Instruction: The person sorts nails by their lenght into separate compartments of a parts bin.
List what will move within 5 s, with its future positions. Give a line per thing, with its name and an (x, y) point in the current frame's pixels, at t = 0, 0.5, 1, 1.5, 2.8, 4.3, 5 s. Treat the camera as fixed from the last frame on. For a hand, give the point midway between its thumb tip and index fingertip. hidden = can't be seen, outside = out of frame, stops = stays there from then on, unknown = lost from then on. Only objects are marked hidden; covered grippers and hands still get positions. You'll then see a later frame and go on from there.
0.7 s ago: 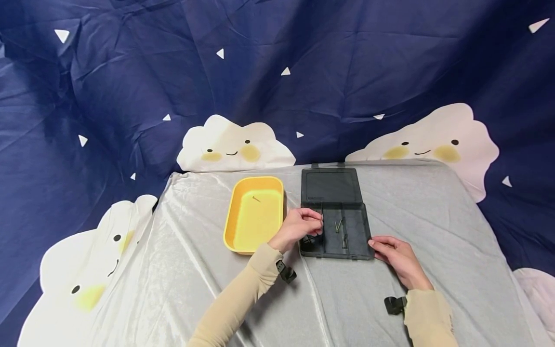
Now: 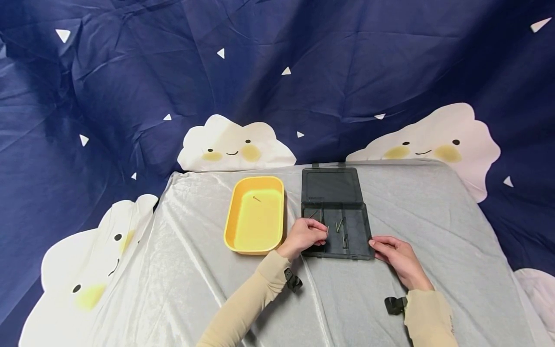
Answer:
left hand: (333, 233) (335, 234) (333, 232) (322, 222) (269, 193) (264, 204) (265, 204)

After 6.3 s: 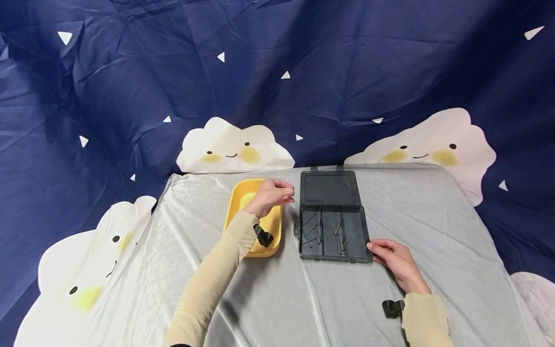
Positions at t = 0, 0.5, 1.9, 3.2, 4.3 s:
small brass nail: (293, 196) (308, 197) (331, 228) (336, 247) (336, 247)
left hand: (300, 192) (316, 200) (337, 231) (307, 194) (308, 199)
right hand: (373, 242) (373, 242) (374, 242) (375, 234) (365, 199)

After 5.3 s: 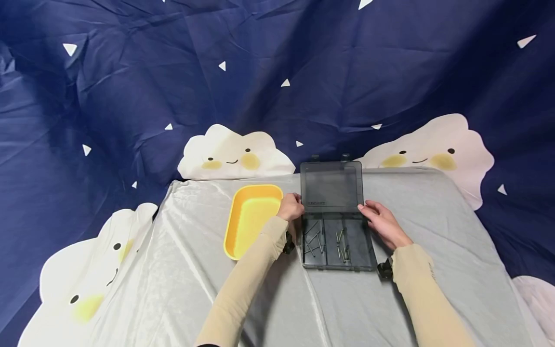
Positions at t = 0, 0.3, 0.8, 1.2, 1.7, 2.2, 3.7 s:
dark gray parts bin with hinged lid: (336, 218) (336, 218) (336, 220) (338, 224) (337, 237) stops
left hand: (308, 205) (311, 203) (312, 183) (320, 187) (325, 214) (328, 246) (328, 257)
right hand: (368, 203) (372, 200) (378, 192) (379, 189) (376, 205) (366, 244) (364, 259)

